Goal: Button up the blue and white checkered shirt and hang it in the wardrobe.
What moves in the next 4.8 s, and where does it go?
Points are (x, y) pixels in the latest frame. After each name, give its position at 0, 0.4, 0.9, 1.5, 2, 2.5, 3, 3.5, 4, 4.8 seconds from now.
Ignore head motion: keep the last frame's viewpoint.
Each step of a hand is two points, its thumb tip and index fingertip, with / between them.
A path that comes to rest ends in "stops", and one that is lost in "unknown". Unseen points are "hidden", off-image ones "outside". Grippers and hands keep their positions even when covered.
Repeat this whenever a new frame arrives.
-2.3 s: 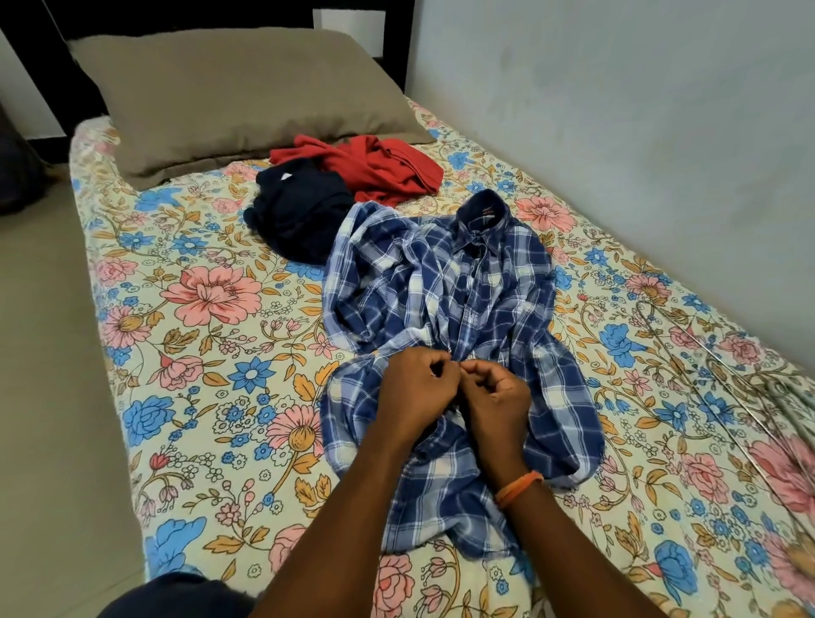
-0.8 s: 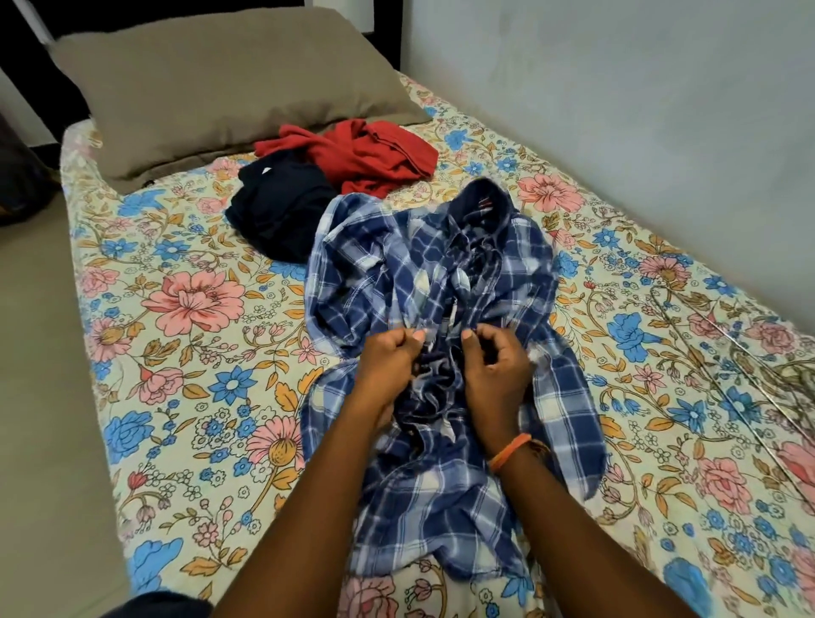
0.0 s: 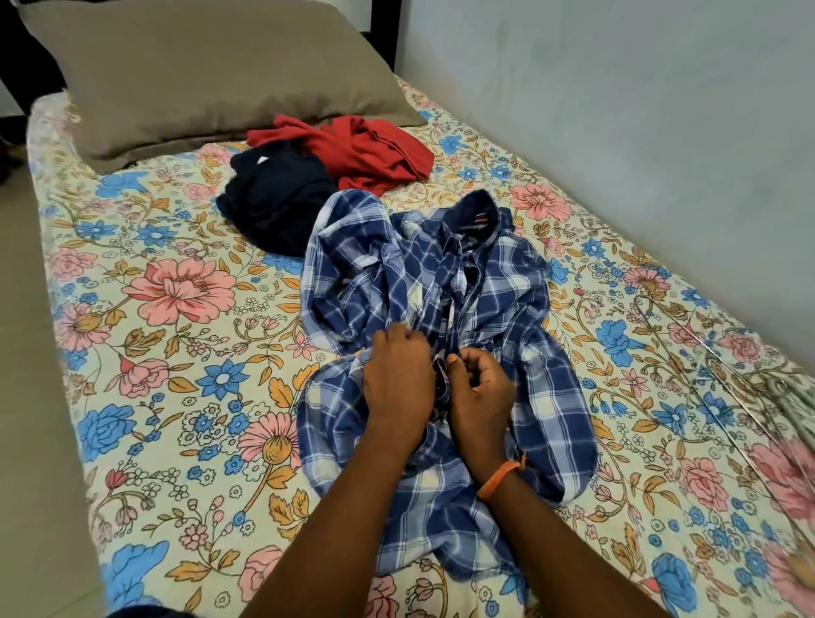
left hand: (418, 345)/(409, 336) (423, 342)/(431, 354) (431, 347)/(437, 352) (429, 349)/(441, 353) (431, 347)/(441, 363) (442, 327)/(441, 322) (420, 295)/(429, 308) (446, 307)/(450, 312) (445, 312)/(453, 314) (442, 309)/(450, 328)
right hand: (455, 357)/(450, 360) (453, 355)/(450, 360) (445, 358)/(445, 353) (440, 361)/(444, 355) (447, 359)/(445, 357) (469, 312)/(470, 319) (476, 318)/(477, 315) (468, 315)/(470, 313) (460, 324)/(461, 316) (455, 322)/(456, 321)

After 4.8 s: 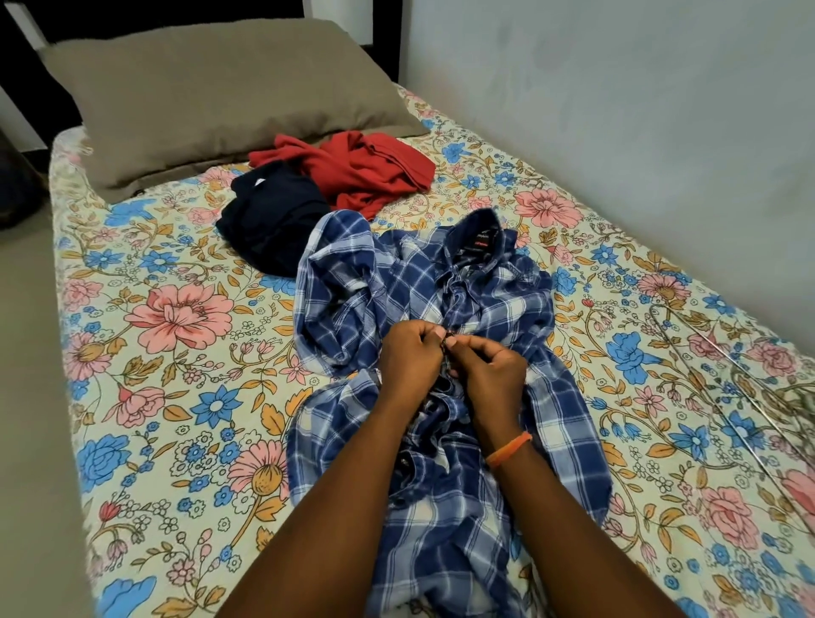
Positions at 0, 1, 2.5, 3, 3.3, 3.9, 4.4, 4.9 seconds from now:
blue and white checkered shirt: (446, 395) (446, 399) (447, 436) (455, 415) (463, 431) (470, 425) (464, 407) (459, 398)
metal wire hanger: (746, 414) (746, 414) (746, 414) (746, 414) (748, 453) (682, 473) (490, 356) (507, 341)
left hand: (437, 328)/(446, 348) (432, 426)/(454, 396) (353, 522)/(368, 501) (524, 456)/(527, 441) (618, 518)/(614, 533) (520, 360)/(501, 347) (477, 253)/(448, 250) (431, 235)/(432, 248)
right hand: (451, 341)/(452, 340) (423, 332)/(408, 340) (397, 512)/(395, 466) (656, 411)/(682, 401) (749, 475)/(734, 476) (708, 437)/(709, 411) (534, 330)/(534, 323) (547, 307)/(543, 315)

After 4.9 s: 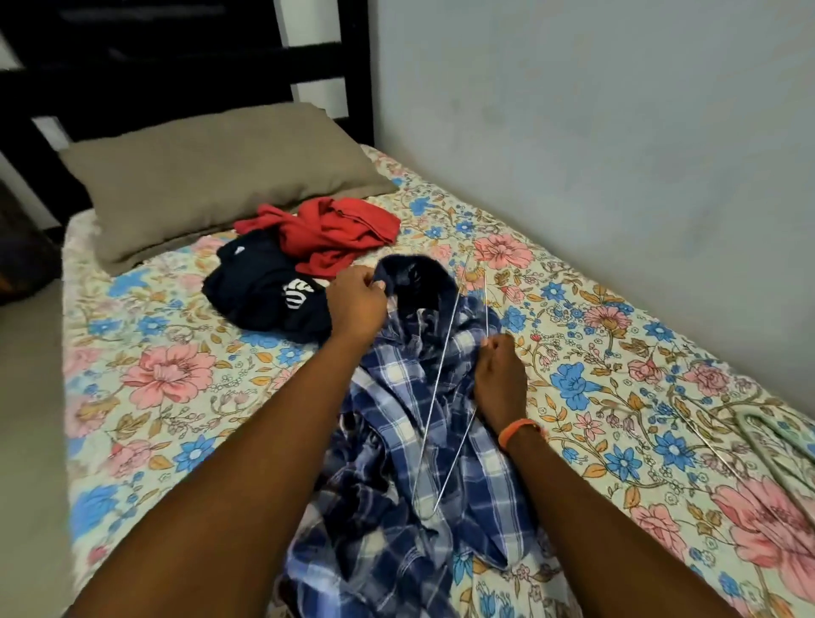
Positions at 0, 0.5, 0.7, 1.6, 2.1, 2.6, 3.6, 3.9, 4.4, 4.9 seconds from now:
blue and white checkered shirt: (407, 433) (311, 509) (198, 537) hidden hidden hidden hidden hidden hidden hidden
metal wire hanger: (461, 376) (408, 267) (372, 259) hidden hidden hidden hidden hidden hidden hidden
left hand: (377, 289)/(376, 301) (219, 311)/(238, 315) (125, 325)/(140, 341) unknown
right hand: (487, 344)/(485, 351) (425, 241)/(427, 247) (371, 242)/(374, 253) unknown

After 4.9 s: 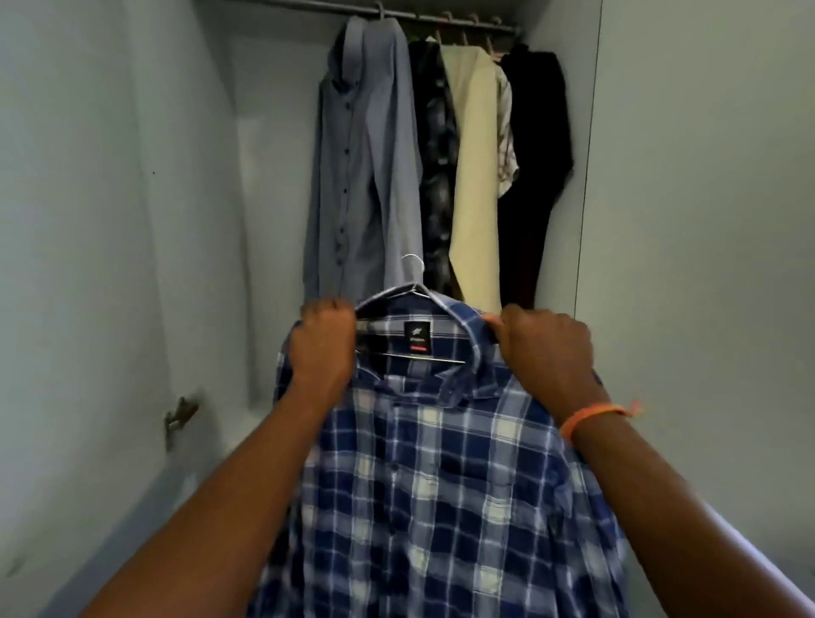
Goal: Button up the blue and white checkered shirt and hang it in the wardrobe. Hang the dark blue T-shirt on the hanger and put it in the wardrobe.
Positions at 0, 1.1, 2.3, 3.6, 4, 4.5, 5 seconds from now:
blue and white checkered shirt: (433, 484) (355, 190) (353, 209) hidden hidden hidden hidden
metal wire hanger: (414, 325) (328, 72) (353, 81) hidden hidden hidden hidden
left hand: (325, 333)/(332, 325) (331, 99)/(332, 92) (346, 141)/(346, 150) unknown
right hand: (499, 324)/(518, 333) (361, 53)/(369, 46) (354, 129)/(356, 116) unknown

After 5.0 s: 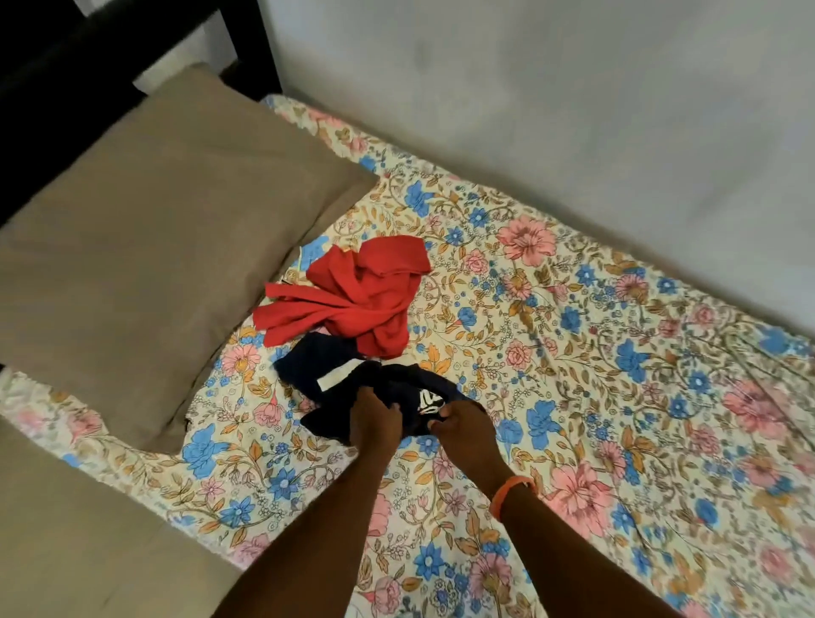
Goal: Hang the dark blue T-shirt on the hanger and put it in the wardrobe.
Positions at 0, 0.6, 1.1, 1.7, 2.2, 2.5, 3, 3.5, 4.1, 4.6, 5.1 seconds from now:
dark blue printed T-shirt: (369, 392) (565, 437) outside outside outside outside (729, 527) (636, 504) (641, 502) outside outside
pale green plastic hanger: (777, 382) (777, 382) (777, 382) (777, 382) (777, 382) (777, 382) (777, 382) (775, 388) (772, 394) outside hidden
left hand: (399, 404)/(370, 386) (695, 456)/(661, 411) outside outside outside outside (806, 454)/(809, 458) (669, 435)/(657, 437) (683, 430)/(671, 440) outside unknown
right hand: (436, 423)/(445, 426) (738, 405)/(728, 427) outside outside outside outside outside outside outside outside unknown

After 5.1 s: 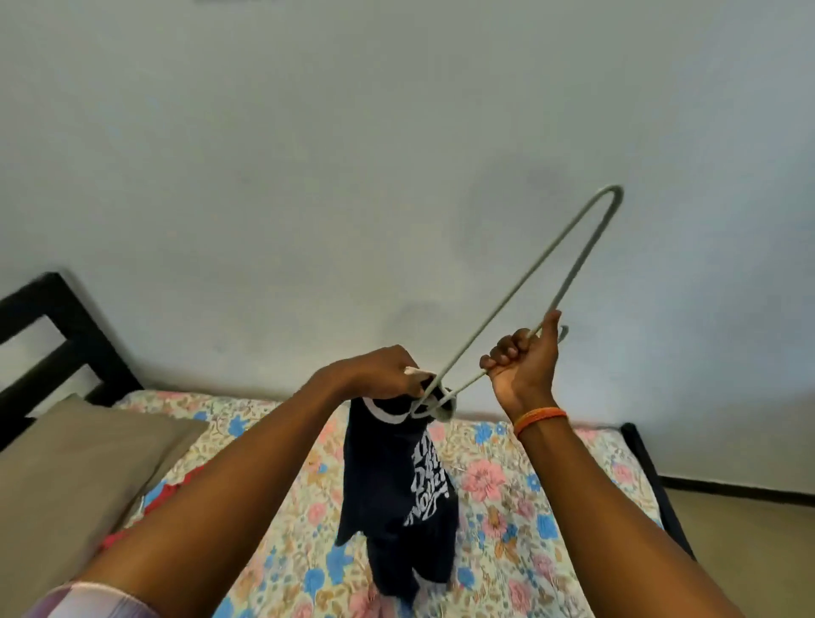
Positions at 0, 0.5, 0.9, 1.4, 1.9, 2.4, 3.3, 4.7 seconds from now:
dark blue printed T-shirt: (401, 484) (312, 503) (312, 499) (363, 483) (393, 488) (443, 524) outside hidden
pale green plastic hanger: (525, 312) (512, 297) (416, 318) (417, 337) (451, 367) (470, 361) (749, 493) hidden
left hand: (417, 391)/(398, 389) (343, 398)/(336, 385) (346, 320)/(347, 337) (344, 241)/(351, 308) (341, 319)/(354, 318) (417, 365)/(426, 359) (694, 492)/(710, 490) unknown
right hand: (555, 310)/(526, 348) (543, 310)/(498, 346) (447, 314)/(437, 368) (444, 343)/(455, 393) (457, 375)/(465, 368) (458, 354)/(505, 275) (793, 582)/(790, 507) unknown

